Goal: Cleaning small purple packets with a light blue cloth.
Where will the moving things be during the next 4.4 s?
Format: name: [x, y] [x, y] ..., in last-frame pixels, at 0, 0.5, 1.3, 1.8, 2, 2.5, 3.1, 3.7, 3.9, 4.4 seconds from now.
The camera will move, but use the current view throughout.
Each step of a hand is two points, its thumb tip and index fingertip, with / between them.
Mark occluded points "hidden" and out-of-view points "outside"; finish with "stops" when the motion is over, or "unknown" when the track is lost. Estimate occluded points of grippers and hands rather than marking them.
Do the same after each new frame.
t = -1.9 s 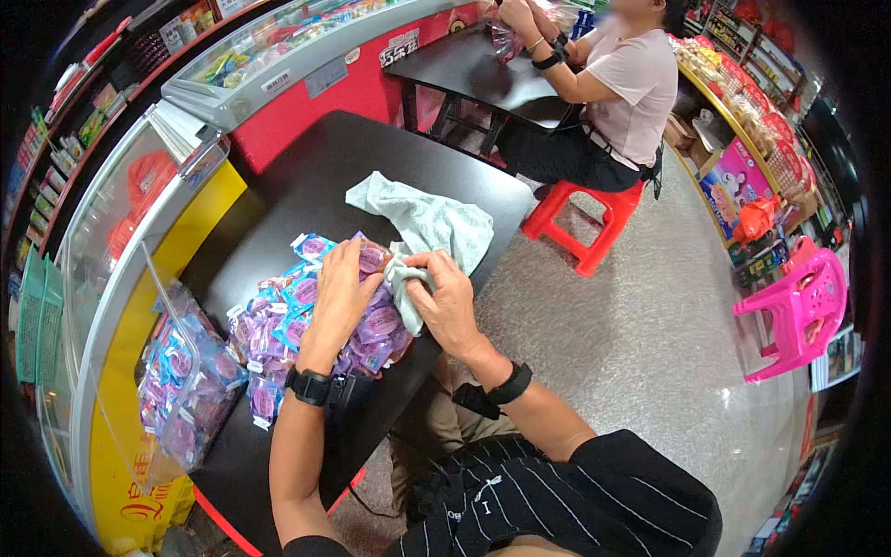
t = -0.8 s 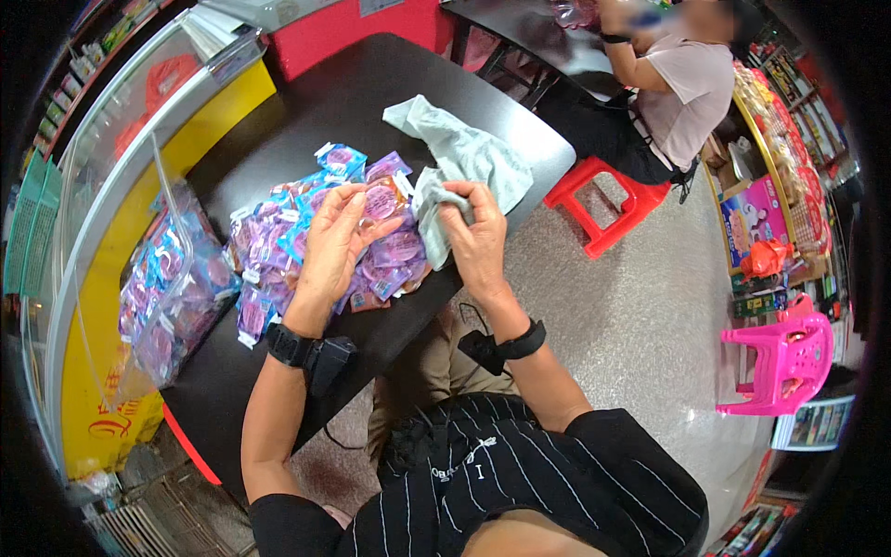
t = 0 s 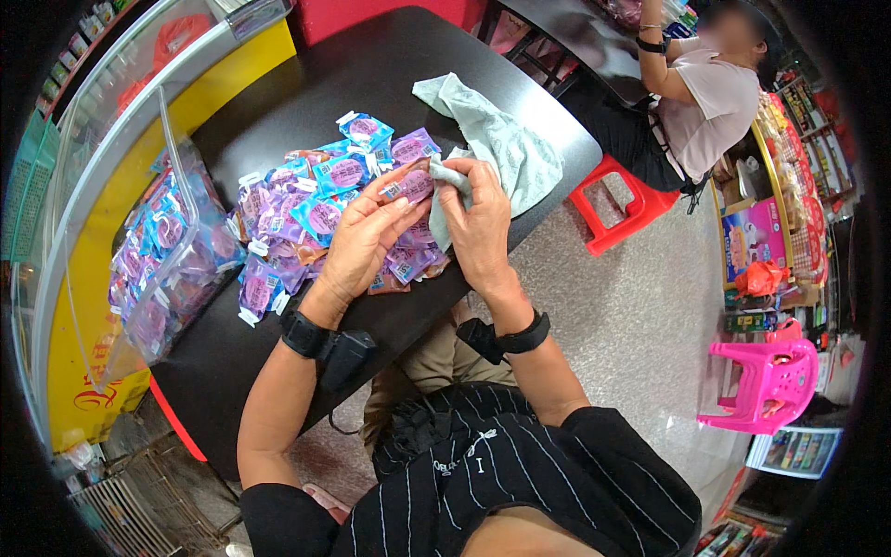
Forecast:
orange and purple packet: [411, 185] [403, 190] [416, 189] [411, 186] [413, 187] [463, 152] [393, 185] [400, 203] [394, 188] [396, 182]
left hand: [401, 196]/[412, 166] [382, 181]/[410, 167] [392, 182]/[418, 168] [378, 178]/[407, 163] [382, 177]/[409, 162] [383, 175]/[400, 155] [374, 170]/[404, 150] [381, 174]/[414, 160] [365, 166]/[413, 156] [353, 161]/[415, 154]
right hand: [445, 183]/[450, 168] [420, 203]/[425, 181] [446, 181]/[452, 165] [446, 177]/[436, 170] [446, 178]/[443, 178] [473, 169]/[472, 166] [410, 237]/[398, 215] [426, 194]/[428, 170] [407, 217]/[403, 194] [403, 231]/[403, 208]

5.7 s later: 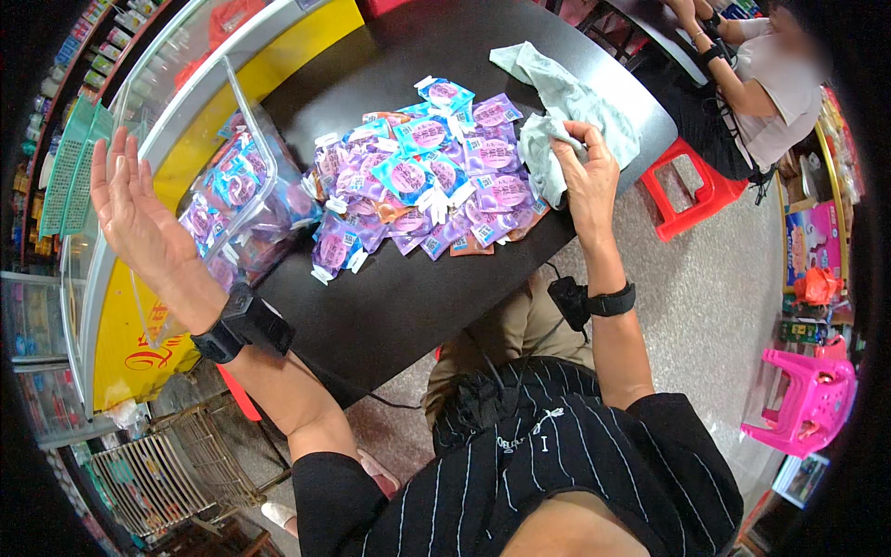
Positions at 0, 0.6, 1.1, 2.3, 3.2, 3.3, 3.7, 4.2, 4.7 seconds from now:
blue and purple packet: hidden hidden hidden hidden [476, 173] [478, 173] [483, 184] [456, 164] [487, 148]
left hand: [117, 155]/[107, 139] [435, 154]/[434, 116] [414, 125]/[414, 119] [445, 197]/[445, 163] [474, 196]/[476, 155] [475, 196]/[478, 155] [480, 191]/[486, 155] [452, 158]/[445, 127] [470, 142]/[484, 126]
right hand: [556, 139]/[561, 133] [551, 145]/[557, 134] [549, 150]/[554, 141] [482, 179]/[487, 157] [499, 207]/[498, 175] [497, 211]/[494, 180] [507, 199]/[510, 166] [533, 186]/[529, 159] [500, 177]/[495, 156]

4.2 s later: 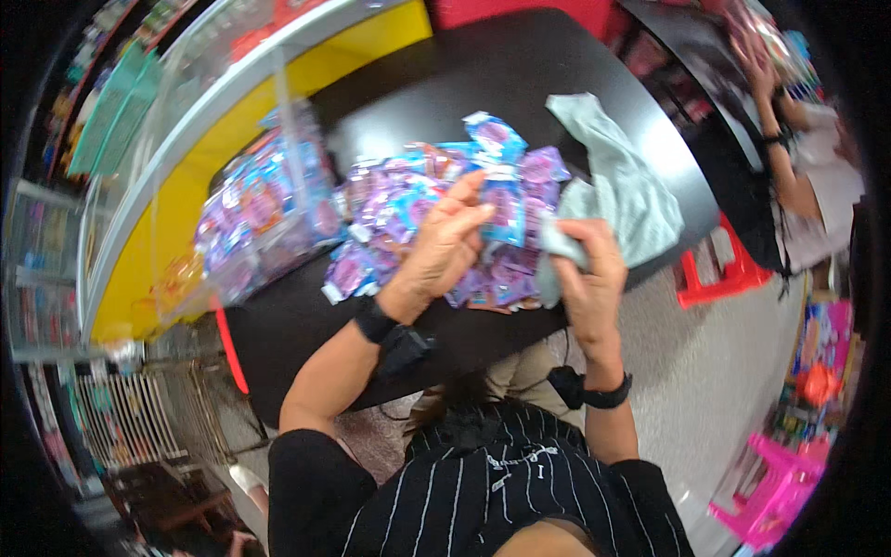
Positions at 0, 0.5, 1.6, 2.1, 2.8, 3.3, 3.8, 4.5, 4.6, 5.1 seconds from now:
light blue cloth: [615, 195] [616, 196] [628, 188] [634, 187] [630, 194] [631, 190] [625, 201] [614, 203] stops
blue and purple packet: [501, 209] [536, 199] [489, 153] hidden hidden hidden hidden hidden hidden hidden
blue and purple packet: [494, 136] [494, 136] [494, 136] [494, 136] [498, 141] [493, 124] [480, 206] [497, 207] [490, 202] [512, 208]
left hand: [499, 203]/[499, 168] [521, 192]/[538, 174] [420, 116]/[479, 107] [141, 167]/[130, 156] [508, 157]/[494, 118] [485, 129]/[490, 113] [467, 187]/[491, 191] [482, 183]/[517, 194] [482, 183]/[516, 191] [488, 182]/[529, 185]
right hand: [571, 251]/[575, 224] [541, 234]/[542, 213] [599, 208]/[606, 199] [589, 213]/[599, 203] [575, 219]/[584, 206] [570, 216]/[580, 202] [504, 230]/[514, 202] [498, 228]/[503, 205] [505, 220]/[510, 198] [503, 244]/[506, 220]

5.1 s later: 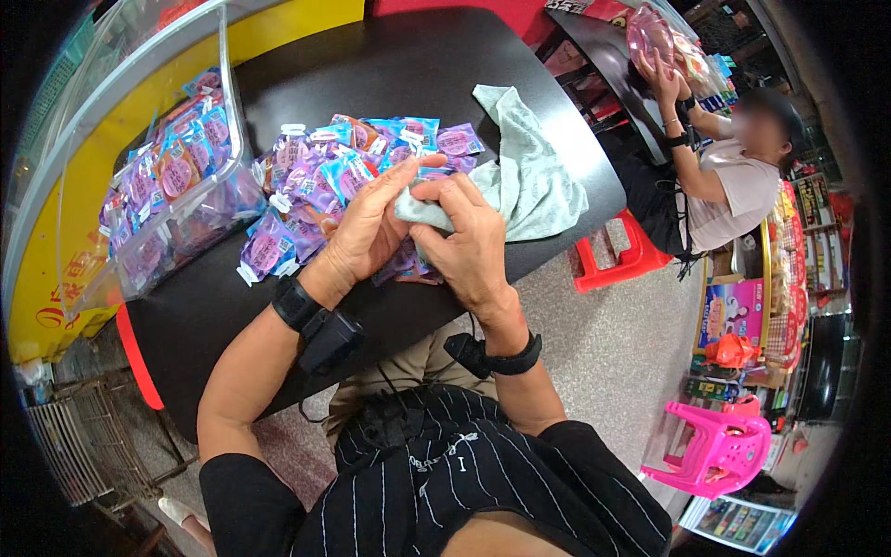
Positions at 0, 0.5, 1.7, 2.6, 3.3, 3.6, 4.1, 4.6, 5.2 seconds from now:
light blue cloth: [526, 181] [524, 175] [526, 177] [526, 172] [517, 165] [516, 163] [515, 167] [519, 166] [531, 174]
blue and purple packet: [425, 184] [426, 186] [421, 183] [422, 196] [109, 131] hidden hidden hidden hidden
purple packet: [459, 141] [459, 141] [459, 141] [459, 141] [459, 141] [459, 141] [453, 146] [429, 88] [379, 184]
left hand: [402, 158]/[441, 163] [402, 165]/[434, 162] [394, 153]/[439, 155] [408, 164]/[442, 157] [79, 94]/[86, 62] [409, 121]/[422, 81] [444, 150]/[452, 138] [411, 83]/[424, 84] [359, 159]/[390, 145]
right hand: [415, 220]/[420, 194] [445, 206]/[455, 181] [425, 235]/[422, 209] [457, 192]/[462, 170] [530, 171]/[537, 166] [524, 173]/[533, 168] [519, 179]/[529, 171] [522, 174]/[527, 166] [417, 190]/[410, 167]

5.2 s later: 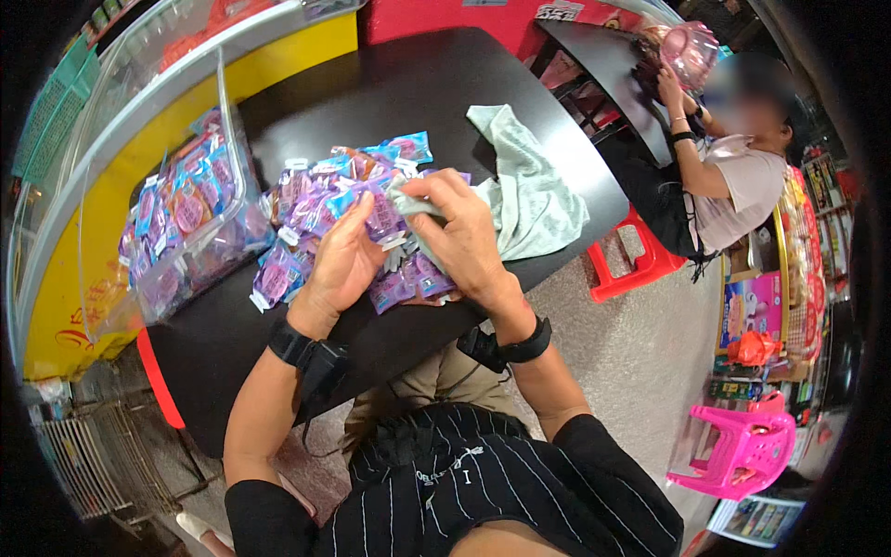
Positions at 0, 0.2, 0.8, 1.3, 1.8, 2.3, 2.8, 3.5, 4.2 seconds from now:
purple packet: [381, 214] [381, 205] [378, 206] [378, 209] [383, 231] [373, 242] [388, 243] [412, 224] [400, 218]
left hand: [361, 192]/[390, 175] [362, 195]/[393, 179] [358, 187]/[392, 171] [363, 191]/[400, 178] [372, 192]/[406, 178] [369, 190]/[410, 180] [381, 201]/[419, 192] [401, 214]/[415, 187] [398, 226]/[413, 197]
right hand: [417, 219]/[409, 197] [399, 245]/[390, 230] [393, 246]/[383, 229] [391, 236]/[388, 221] [406, 233]/[408, 219] [398, 232]/[401, 217] [411, 243]/[418, 218] [464, 251]/[442, 221] [424, 232]/[422, 212]

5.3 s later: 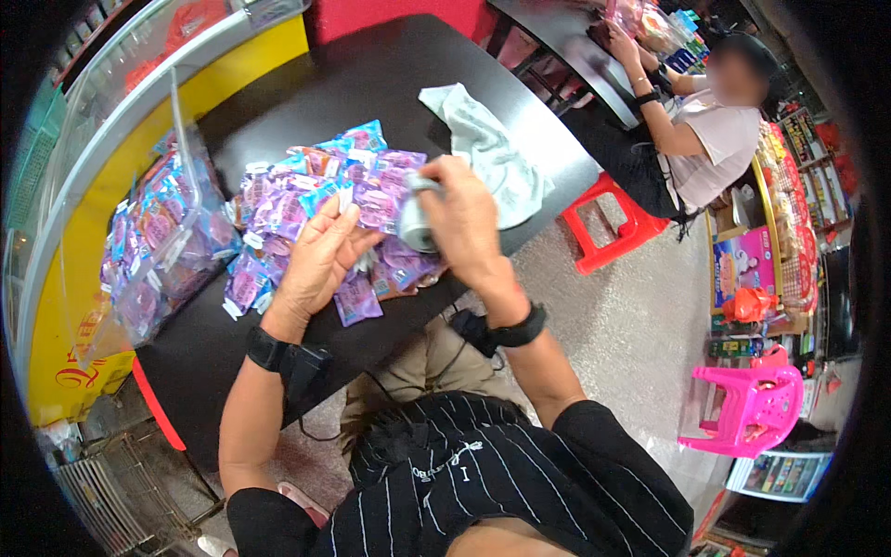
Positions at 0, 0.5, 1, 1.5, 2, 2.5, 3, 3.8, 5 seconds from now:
light blue cloth: [480, 160] [483, 159] [478, 163] [468, 162] [471, 167] [469, 168] [481, 171] [479, 166] [497, 170]
purple packet: [373, 206] [280, 154] hidden hidden hidden hidden hidden hidden hidden
blue and purple packet: hidden [339, 204] [339, 204] [339, 204] [339, 204] [370, 160] [376, 160] [376, 160] [387, 247]
pile of purple and blue packets: [331, 223] [331, 223] [331, 223] [338, 225] [341, 213] [346, 196] [352, 196] [351, 170] [353, 176]
left hand: [351, 208]/[367, 190] [241, 157]/[245, 121] [116, 191]/[121, 174] [261, 313]/[238, 268] [296, 259]/[275, 216] [313, 219]/[292, 168] [423, 333]/[464, 292] [357, 245]/[379, 195] [393, 253]/[396, 214]
right hand: [422, 194]/[425, 182] [471, 189]/[470, 175] [469, 183]/[469, 173] [482, 175]/[482, 169] [512, 174]/[511, 168] [511, 170]/[509, 165] [547, 178]/[539, 168] [545, 175]/[538, 169] [419, 237]/[419, 209]

